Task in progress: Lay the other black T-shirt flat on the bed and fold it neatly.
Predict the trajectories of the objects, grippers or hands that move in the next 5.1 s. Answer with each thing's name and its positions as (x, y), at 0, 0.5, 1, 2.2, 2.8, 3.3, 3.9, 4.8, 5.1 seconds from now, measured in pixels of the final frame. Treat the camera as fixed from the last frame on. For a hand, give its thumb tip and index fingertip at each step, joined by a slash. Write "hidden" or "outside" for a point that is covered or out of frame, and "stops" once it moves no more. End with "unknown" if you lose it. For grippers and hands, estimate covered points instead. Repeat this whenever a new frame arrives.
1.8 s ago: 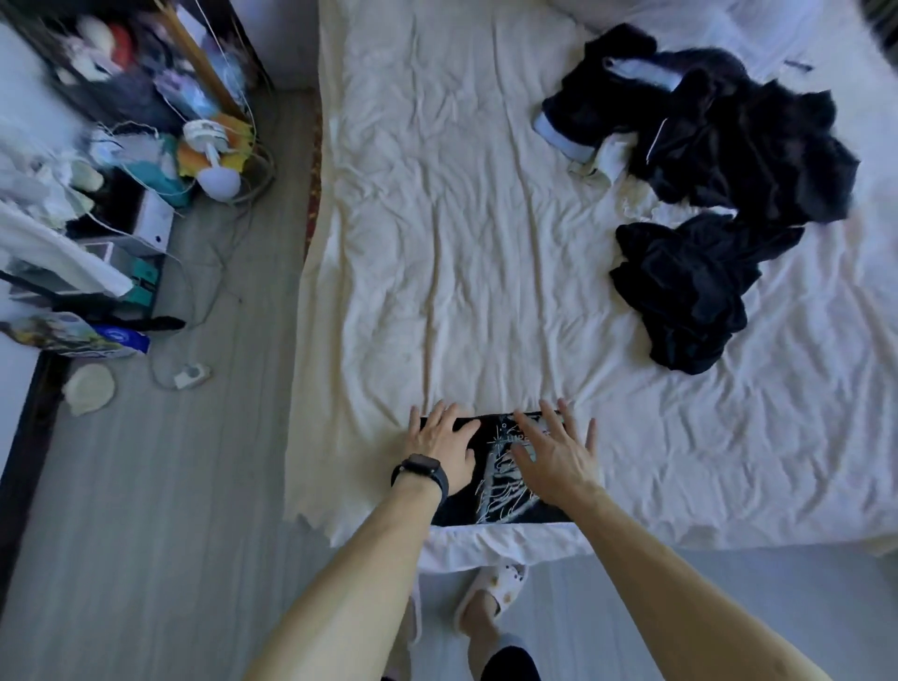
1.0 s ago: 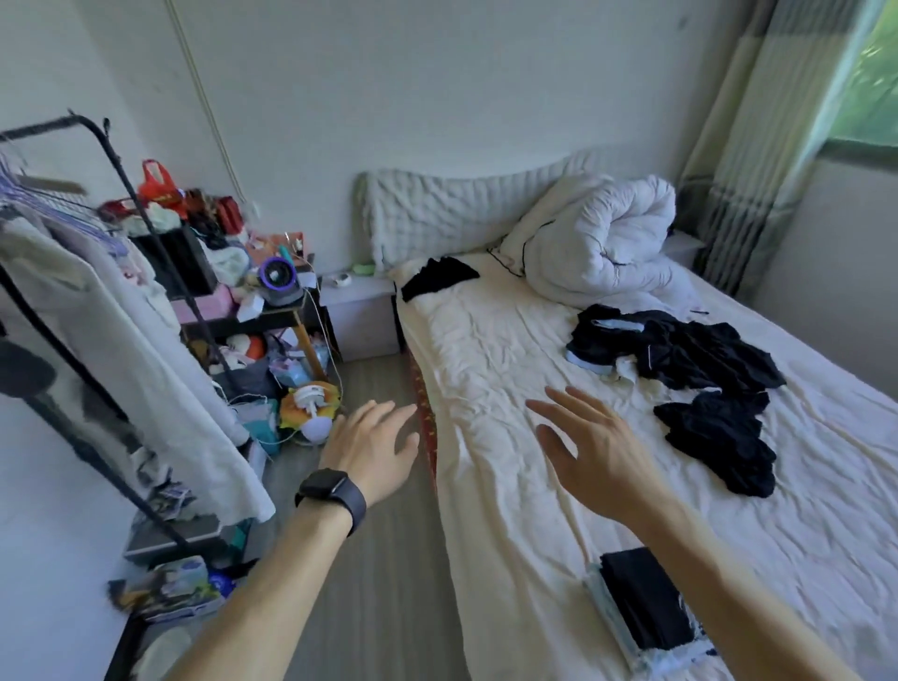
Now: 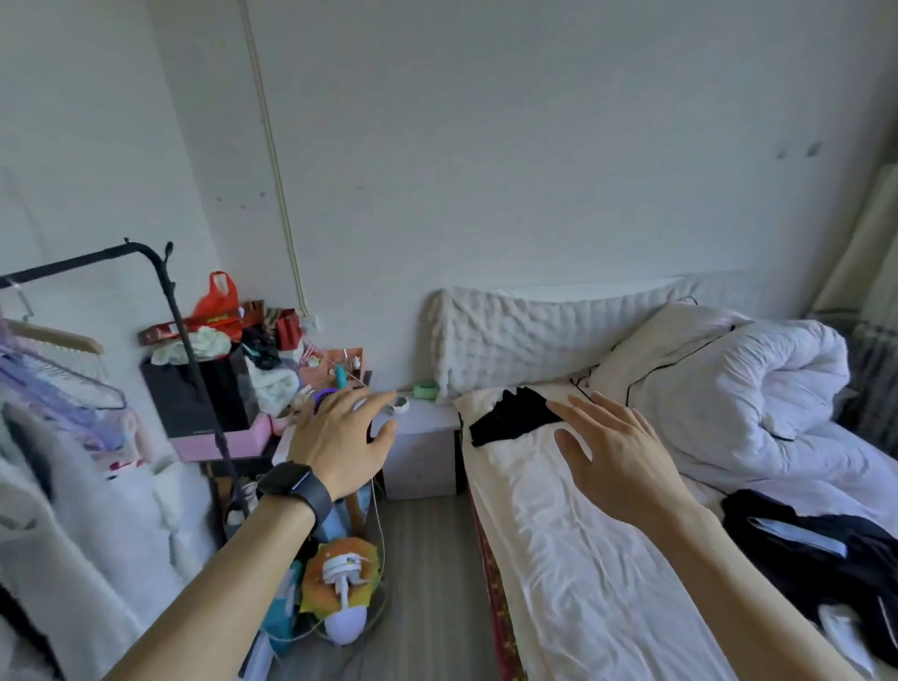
black T-shirt with leopard-print lettering: (514, 416) (514, 416) (514, 416) (524, 386) (558, 354) (566, 357) (576, 364) (506, 410) (512, 417)
left hand: (391, 419)/(392, 394) (424, 327)/(429, 319) (463, 362)/(469, 357) (519, 382)/(518, 383) (579, 301)/(578, 303) (578, 282)/(569, 295) (573, 318)/(568, 314) (509, 351)/(503, 354) (529, 356)/(521, 361)
right hand: (562, 429)/(549, 400) (512, 338)/(511, 328) (511, 362)/(513, 357) (511, 403)/(520, 424) (574, 353)/(574, 352) (607, 323)/(607, 334) (616, 329)/(609, 346) (537, 431)/(538, 422) (568, 424)/(559, 427)

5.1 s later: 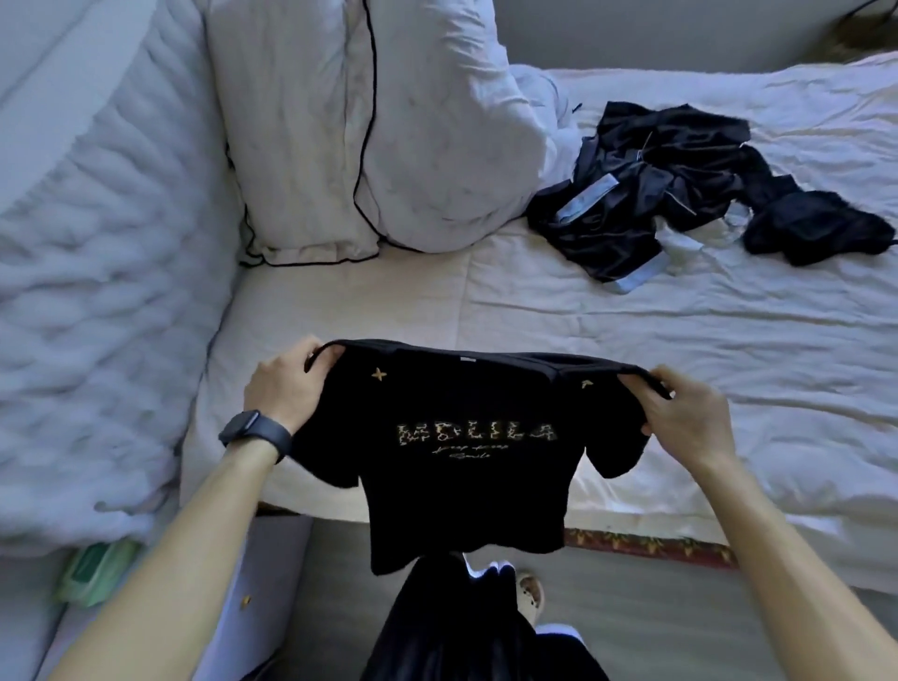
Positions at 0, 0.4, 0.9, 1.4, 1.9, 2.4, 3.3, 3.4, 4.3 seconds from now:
black T-shirt with leopard-print lettering: (470, 452) (475, 348) (479, 383) (481, 390) (478, 412) (477, 411) (480, 399) (480, 406) (498, 401)
left hand: (340, 343)/(322, 364) (407, 252)/(401, 259) (415, 429)/(395, 434) (387, 462)/(385, 462) (402, 457)/(388, 447) (434, 328)/(424, 318) (395, 336)/(386, 343) (387, 348)/(376, 346) (563, 344)/(568, 333)
right hand: (628, 375)/(634, 396) (567, 273)/(578, 281) (529, 443)/(544, 457) (561, 476)/(565, 478) (550, 471)/(563, 464) (535, 339)/(554, 325) (570, 340)/(578, 352) (567, 349)/(576, 361) (587, 365)/(602, 383)

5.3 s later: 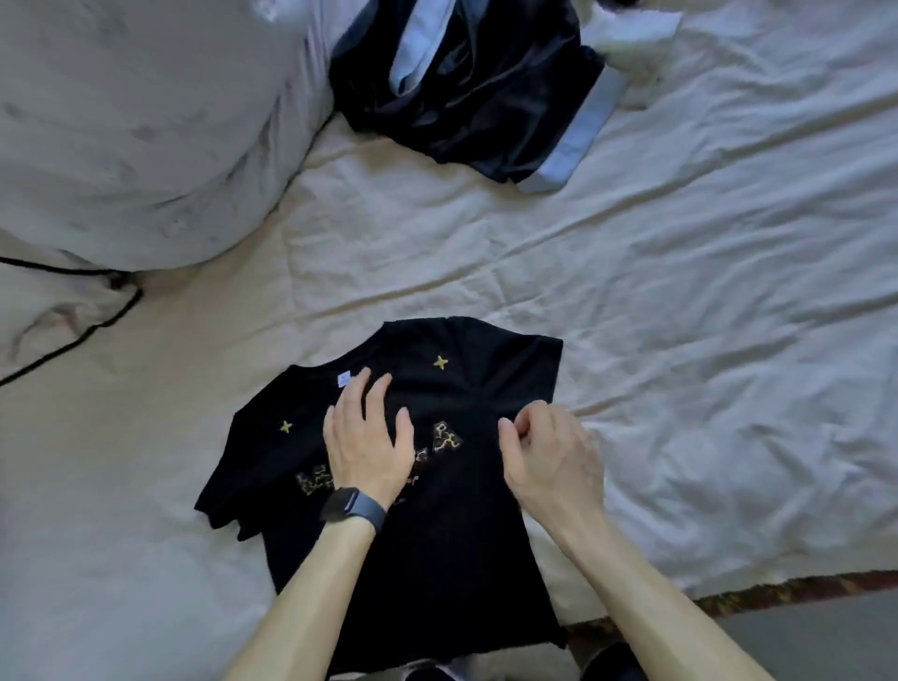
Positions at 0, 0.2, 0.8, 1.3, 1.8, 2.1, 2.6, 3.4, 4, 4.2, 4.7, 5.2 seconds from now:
black T-shirt with leopard-print lettering: (414, 498) (394, 499) (353, 518) (299, 535) (313, 527) (313, 531) (350, 523) (351, 514) (373, 509) (373, 509) (402, 499) (409, 497)
left hand: (404, 410)/(385, 380) (361, 449)/(328, 407) (233, 521)/(215, 519) (206, 505)/(217, 502) (204, 495)/(217, 502) (210, 513)/(193, 508) (286, 545)/(262, 506) (245, 500)/(258, 500) (308, 468)/(291, 415) (323, 460)/(297, 410) (492, 359)/(499, 312) (513, 333)/(518, 326)
right hand: (509, 416)/(523, 430) (390, 425)/(392, 374) (254, 458)/(231, 423) (194, 455)/(204, 437) (213, 447)/(207, 430) (213, 430)/(202, 431) (247, 412)/(275, 392) (237, 412)/(253, 397) (355, 477)/(367, 423) (364, 478)/(376, 424) (520, 426)/(544, 429) (529, 416)/(539, 420)

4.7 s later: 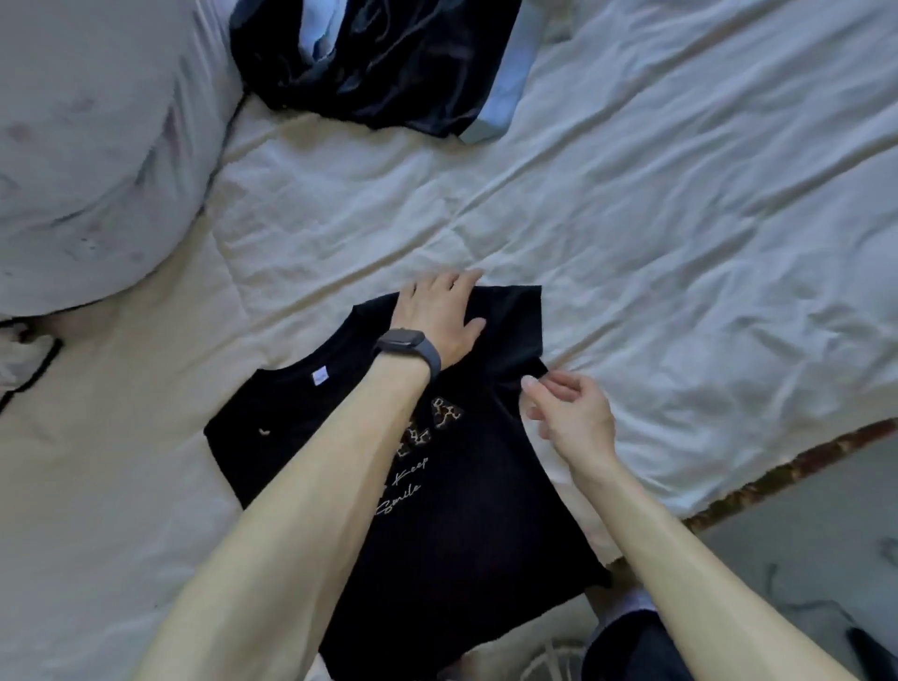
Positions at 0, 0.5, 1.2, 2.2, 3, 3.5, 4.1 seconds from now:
black T-shirt with leopard-print lettering: (421, 484) (430, 478) (402, 500) (400, 501) (405, 494) (405, 494) (404, 478)
left hand: (482, 317)/(477, 268) (496, 287)/(499, 279) (339, 402)/(380, 408) (431, 340)/(395, 343) (434, 442)/(389, 387) (327, 642)/(301, 660) outside
right hand: (526, 376)/(549, 376) (533, 364)/(544, 366) (494, 462)/(490, 430) (461, 422)/(467, 433) (401, 387)/(396, 341) (525, 494)/(547, 468) (578, 597)/(586, 596)

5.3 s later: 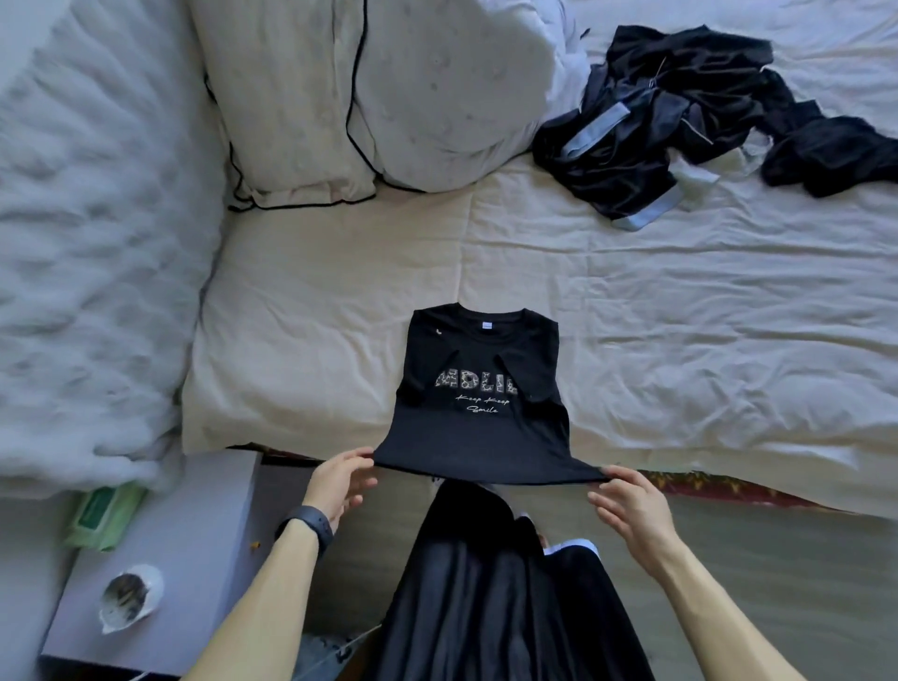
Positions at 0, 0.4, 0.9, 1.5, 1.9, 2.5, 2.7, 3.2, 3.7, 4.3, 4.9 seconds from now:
black T-shirt with leopard-print lettering: (483, 400) (483, 362) (486, 362) (485, 357) (484, 361) (483, 364) (483, 363) (483, 363) (483, 363) (483, 363) (477, 358)
left hand: (369, 466)/(376, 455) (395, 335)/(394, 343) (412, 304)/(408, 313) (411, 338)/(400, 350) (402, 381)/(399, 391) (437, 375)/(418, 352) (473, 362)/(468, 334) (466, 340)/(460, 313) (468, 356)/(462, 326) (554, 427)/(555, 394) (551, 375)/(547, 367)
right hand: (605, 492)/(598, 476) (584, 352)/(582, 357) (567, 316)/(566, 319) (557, 351)/(567, 363) (562, 399)/(565, 410) (550, 395)/(568, 395) (492, 355)/(504, 332) (500, 356)/(514, 331) (532, 363)/(545, 340) (609, 402)/(613, 372) (564, 323)/(564, 347)

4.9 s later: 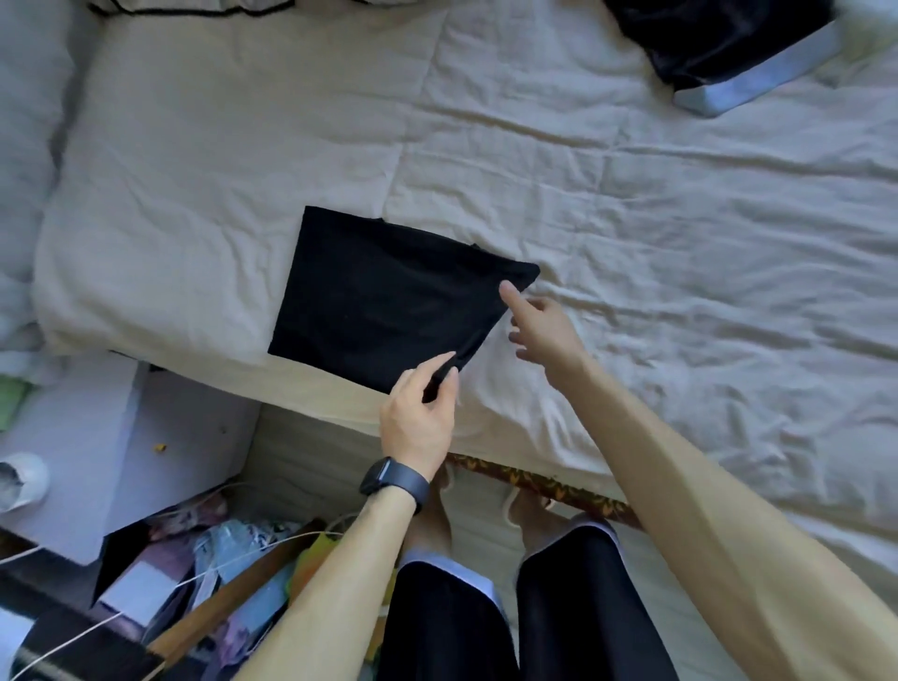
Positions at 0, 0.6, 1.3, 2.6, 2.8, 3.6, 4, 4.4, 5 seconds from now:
black T-shirt with leopard-print lettering: (393, 302) (376, 299) (364, 309) (355, 304) (354, 303) hidden hidden hidden hidden
left hand: (452, 370)/(453, 354) (378, 373)/(381, 361) (264, 335)/(269, 339) (386, 250)/(395, 234) (374, 247)/(384, 230) unknown
right hand: (502, 285)/(510, 315) (456, 274)/(469, 266) (301, 231)/(316, 220) (344, 355)/(354, 356) (345, 360)/(350, 361) unknown

